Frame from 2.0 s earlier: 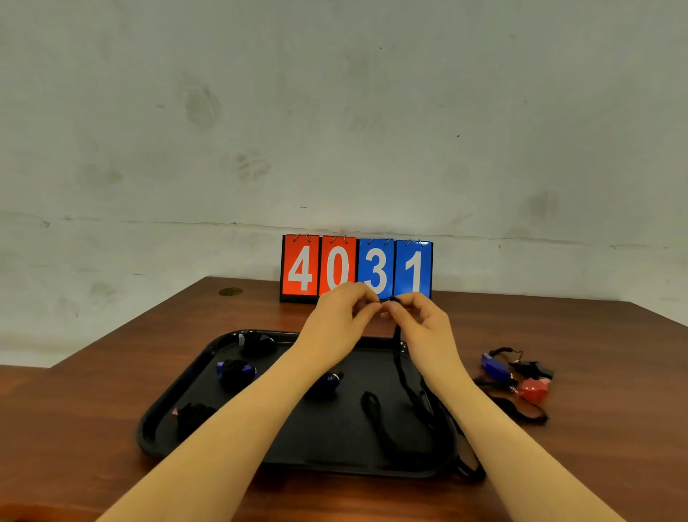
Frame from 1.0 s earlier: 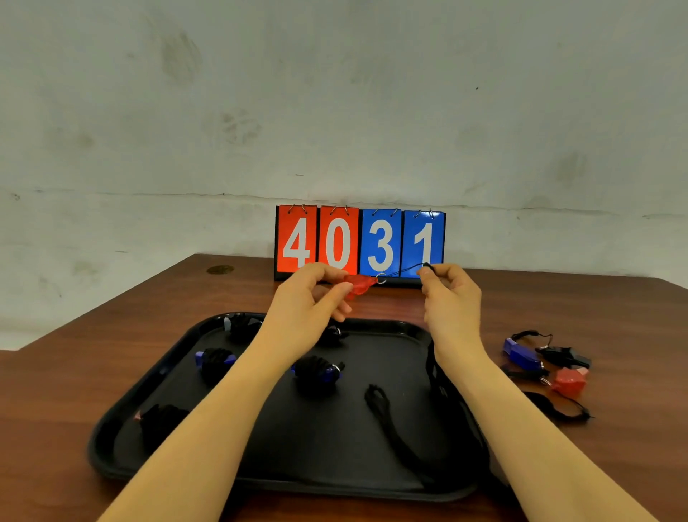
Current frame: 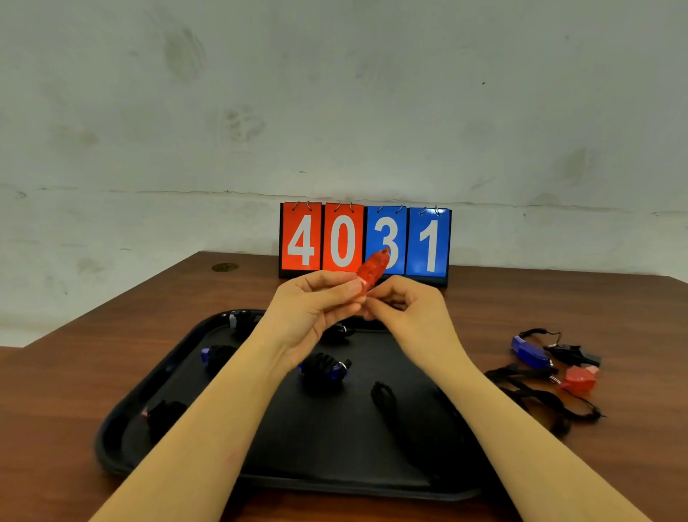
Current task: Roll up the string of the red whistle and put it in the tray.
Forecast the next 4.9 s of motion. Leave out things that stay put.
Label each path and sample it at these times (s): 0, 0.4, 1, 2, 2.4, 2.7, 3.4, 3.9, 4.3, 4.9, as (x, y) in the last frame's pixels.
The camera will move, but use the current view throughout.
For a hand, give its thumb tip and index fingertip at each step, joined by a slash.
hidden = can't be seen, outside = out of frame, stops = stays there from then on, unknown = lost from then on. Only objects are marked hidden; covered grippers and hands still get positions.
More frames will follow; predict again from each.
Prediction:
red whistle with black string: (372, 270) (359, 289) (378, 317) (363, 272) (355, 282) (362, 292) (388, 309) (361, 277) (350, 283) (377, 307)
left hand: (357, 290)/(362, 277) (353, 294)/(357, 282) (365, 315)/(368, 298) (346, 281)/(340, 260) (340, 282)/(342, 267) (346, 289)/(354, 275) (364, 307)/(374, 291) (340, 281)/(342, 265) (331, 281)/(336, 267) (355, 300)/(366, 286)
right hand: (363, 299)/(360, 300) (359, 301)/(347, 295) (372, 292)/(369, 289) (358, 308)/(353, 305) (366, 295)/(361, 298) (376, 284)/(370, 280) (388, 284)/(382, 283) (358, 306)/(349, 314) (364, 297)/(352, 299) (386, 281)/(376, 276)

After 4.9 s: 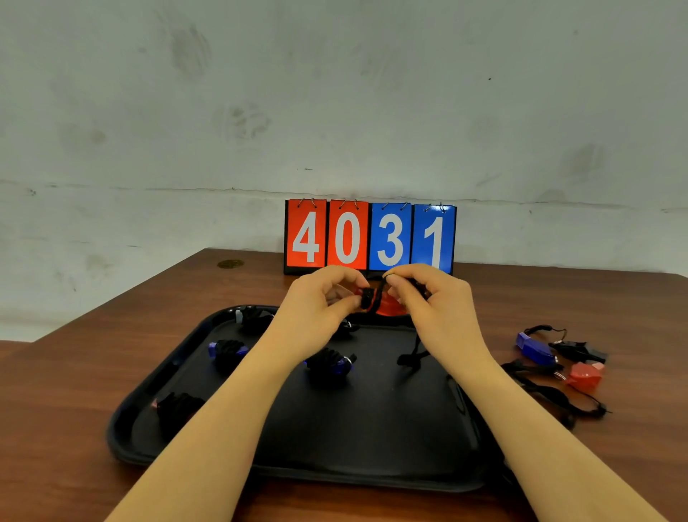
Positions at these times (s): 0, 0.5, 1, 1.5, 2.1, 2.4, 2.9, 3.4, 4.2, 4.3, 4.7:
red whistle with black string: (382, 302) (392, 295) (358, 268) (341, 277) (374, 300) (388, 304) (373, 272) (350, 279) (369, 290) (371, 294) (381, 301)
left hand: (360, 296)/(371, 282) (366, 297)/(378, 281) (341, 272)/(342, 255) (322, 274)/(326, 260) (353, 292)/(365, 278) (368, 302)/(378, 287) (353, 283)/(354, 266) (333, 282)/(333, 269) (350, 289)/(359, 275) (353, 292)/(362, 277) (358, 295)/(369, 281)
right hand: (391, 277)/(381, 272) (393, 280)/(387, 285) (368, 298)/(357, 309) (373, 292)/(362, 298) (399, 272)/(390, 271) (399, 275)/(393, 279) (375, 290)/(365, 297) (368, 306)/(355, 315) (390, 282)/(381, 272) (394, 282)/(383, 274) (392, 282)/(383, 280)

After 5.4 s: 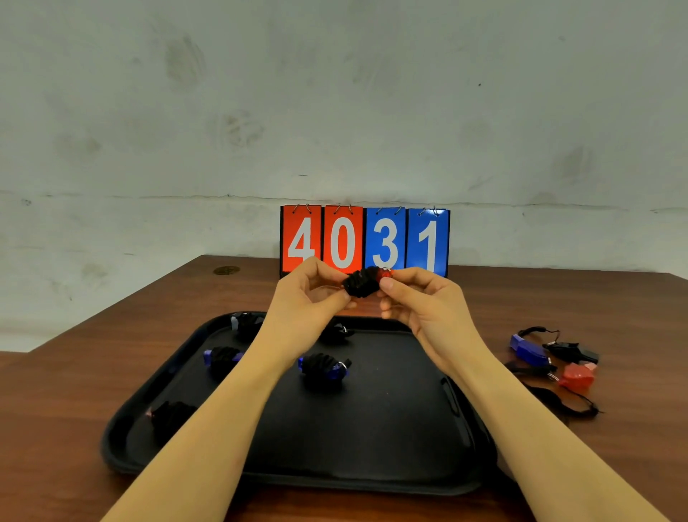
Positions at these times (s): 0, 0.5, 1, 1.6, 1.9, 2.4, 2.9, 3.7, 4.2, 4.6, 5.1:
red whistle with black string: (365, 282) (363, 293) (361, 297) (358, 303) (355, 304) (350, 303) (351, 308) (362, 316) (353, 310) (351, 312) (354, 321)
left hand: (347, 295)/(347, 282) (369, 303)/(372, 265) (367, 303)/(370, 274) (368, 308)/(371, 280) (367, 311)/(372, 287) (360, 293)/(364, 295) (362, 297)/(363, 302) (368, 295)/(370, 306) (357, 290)/(360, 292) (355, 290)/(356, 291) (364, 299)/(369, 303)
right hand: (383, 284)/(380, 277) (377, 290)/(373, 284) (374, 293)/(377, 282) (378, 294)/(374, 287) (376, 298)/(373, 293) (369, 302)/(363, 295) (363, 311)/(361, 302) (369, 315)/(371, 308) (363, 308)/(363, 300) (362, 307)/(354, 291) (362, 316)/(363, 308)

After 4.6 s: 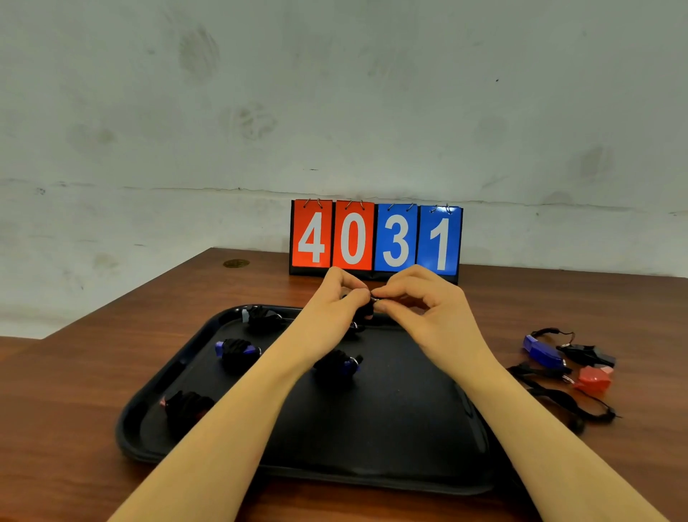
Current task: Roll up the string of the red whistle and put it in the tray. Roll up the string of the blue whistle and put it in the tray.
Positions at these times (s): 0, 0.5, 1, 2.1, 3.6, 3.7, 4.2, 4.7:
red whistle with black string: (365, 308) (369, 317) (365, 298) (366, 291) (302, 463) (301, 463) (325, 464) (325, 464)
left hand: (368, 286)/(369, 287) (378, 295)/(383, 299) (381, 292)/(381, 286) (380, 296)/(380, 274) (331, 435)/(327, 403) (334, 436)/(330, 397) (376, 387)/(382, 372) (474, 363)/(474, 352)
right hand: (376, 302)/(368, 287) (375, 312)/(377, 304) (379, 300)/(382, 294) (375, 294)/(376, 302) (352, 418)/(353, 426) (354, 417)/(345, 422) (427, 386)/(405, 378) (522, 366)/(502, 358)

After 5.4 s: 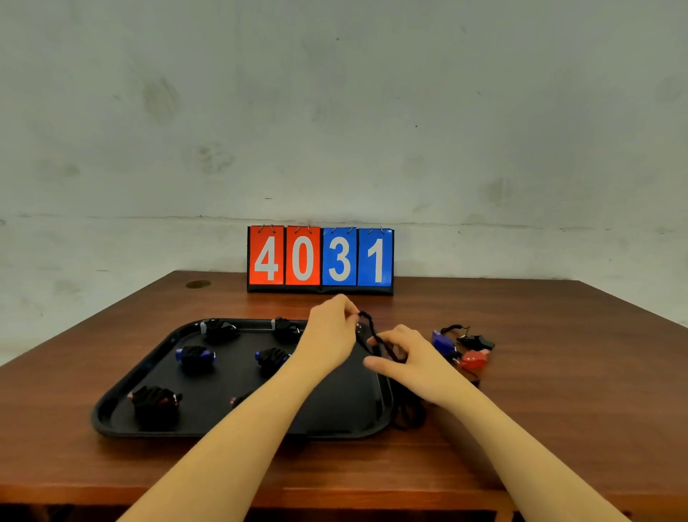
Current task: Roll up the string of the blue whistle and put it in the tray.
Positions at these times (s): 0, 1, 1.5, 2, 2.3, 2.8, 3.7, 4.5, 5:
blue whistle with black string: (444, 344) hidden hidden hidden (389, 340) (351, 328) (306, 297) (302, 286) (309, 283)
left hand: (354, 309)/(357, 307) (335, 345)/(332, 327) (369, 319)/(374, 325) (331, 289)/(334, 289) (323, 312)/(326, 311) (332, 309)/(330, 278) (309, 306)/(312, 270) (285, 288)/(288, 278) (297, 294)/(300, 286)
right hand: (365, 356)/(365, 337) (353, 284)/(338, 281) (378, 302)/(366, 287) (354, 347)/(353, 336) (374, 309)/(356, 298) (347, 272)/(346, 260) (355, 269)/(351, 267) (353, 276)/(350, 267) (303, 305)/(299, 303)

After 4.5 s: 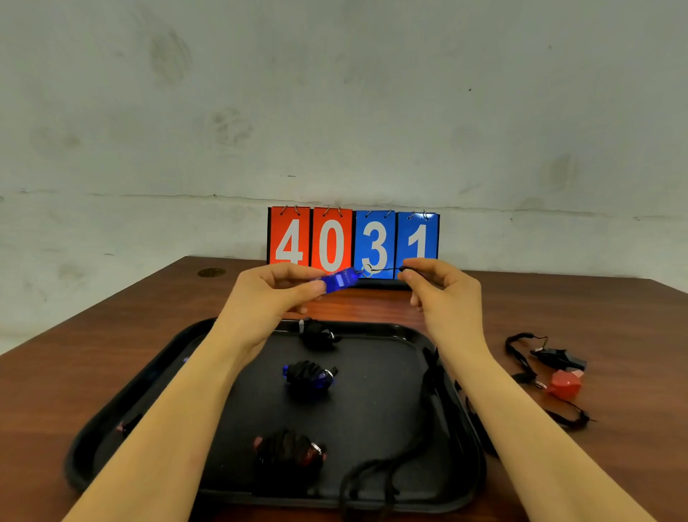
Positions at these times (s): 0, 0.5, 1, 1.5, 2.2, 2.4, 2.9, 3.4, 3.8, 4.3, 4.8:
blue whistle with black string: (340, 281) (350, 277) (340, 304) (367, 325) (370, 290) (360, 282) (345, 280) (358, 305) (371, 318) (357, 283) (334, 278)
left hand: (320, 285)/(324, 272) (337, 293)/(340, 281) (341, 300)/(343, 290) (352, 318)/(355, 300) (344, 300)/(347, 282) (338, 290)/(335, 276) (326, 283)/(326, 272) (341, 299)/(348, 287) (350, 309)/(358, 301) (339, 286)/(338, 274) (316, 277)/(314, 265)
right hand: (407, 270)/(404, 259) (343, 307)/(337, 304) (344, 306)/(334, 298) (356, 299)/(351, 287) (369, 298)/(359, 290) (348, 306)/(345, 302) (351, 293)/(345, 293) (363, 286)/(357, 284) (368, 287)/(363, 279) (355, 302)/(347, 303) (349, 308)/(342, 310)

